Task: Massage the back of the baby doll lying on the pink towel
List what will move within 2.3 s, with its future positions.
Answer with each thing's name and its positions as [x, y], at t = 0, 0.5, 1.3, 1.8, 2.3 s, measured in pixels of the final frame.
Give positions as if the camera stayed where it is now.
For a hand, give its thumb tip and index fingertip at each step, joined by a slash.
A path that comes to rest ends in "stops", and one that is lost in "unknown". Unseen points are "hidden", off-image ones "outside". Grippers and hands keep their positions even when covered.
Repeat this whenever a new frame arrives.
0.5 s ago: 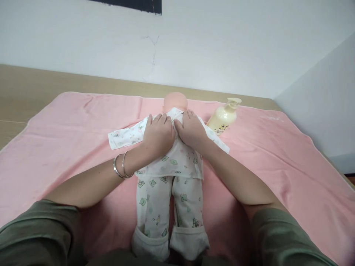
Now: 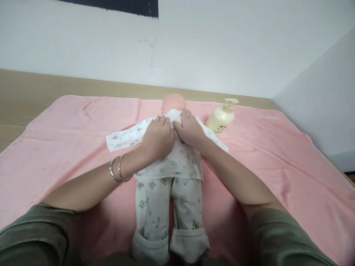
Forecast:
left hand: [172, 128]/[171, 124] [166, 121]/[166, 124] [168, 121]/[169, 122] [169, 121]/[169, 120] [168, 124]/[170, 121]
right hand: [176, 121]/[181, 114] [174, 125]/[176, 122] [176, 118]/[179, 117] [176, 120]/[178, 117] [175, 123]/[177, 121]

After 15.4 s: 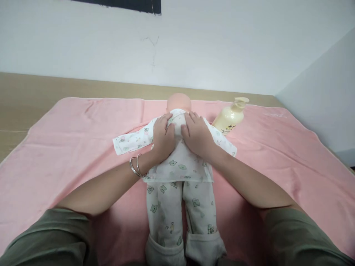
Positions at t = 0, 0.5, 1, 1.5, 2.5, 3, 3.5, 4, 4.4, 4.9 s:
left hand: [171, 124]/[173, 114] [171, 123]/[173, 114] [171, 122]/[170, 109] [175, 121]/[171, 109] [181, 129]/[180, 123] [180, 130]/[176, 122] [174, 120]/[173, 123] [174, 121]/[175, 118] [175, 125]/[176, 123] [177, 128]/[177, 127]
right hand: [182, 126]/[182, 114] [181, 124]/[182, 111] [177, 129]/[172, 116] [182, 128]/[187, 117] [185, 122]/[187, 118] [185, 120]/[185, 118] [182, 126]/[186, 114] [183, 123]/[184, 120] [182, 127]/[183, 119] [185, 121]/[185, 122]

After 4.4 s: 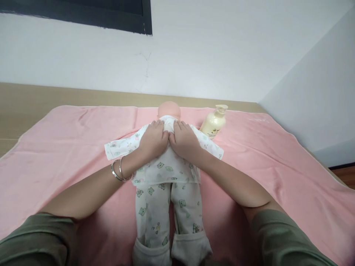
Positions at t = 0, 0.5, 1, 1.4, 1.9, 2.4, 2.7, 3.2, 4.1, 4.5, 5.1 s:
left hand: [164, 129]/[166, 127] [166, 132]/[166, 131] [166, 131]/[165, 129] [163, 124]/[160, 130] [163, 129]/[163, 132] [163, 131]/[165, 122] [163, 130]/[163, 121] [163, 129]/[164, 122] [162, 130]/[165, 126] [168, 137]/[168, 127] [168, 138]/[169, 127]
right hand: [170, 132]/[173, 124] [173, 126]/[175, 127] [171, 127]/[173, 121] [169, 134]/[168, 128] [170, 132]/[172, 128] [170, 128]/[173, 121] [171, 128]/[173, 121] [171, 128]/[173, 121] [171, 136]/[170, 131] [174, 125]/[174, 127] [173, 127]/[174, 127]

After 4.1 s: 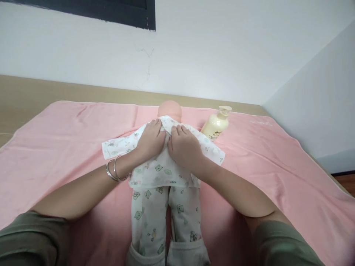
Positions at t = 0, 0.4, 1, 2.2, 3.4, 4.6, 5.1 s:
left hand: [162, 130]/[166, 127] [168, 138]/[169, 128] [168, 139]/[169, 128] [163, 128]/[165, 121] [166, 136]/[166, 127] [169, 136]/[168, 123] unknown
right hand: [171, 137]/[171, 132] [175, 126]/[175, 127] [174, 128]/[175, 128] [175, 130]/[176, 120] [173, 131]/[172, 124] [176, 127]/[175, 118] [166, 140]/[165, 125]

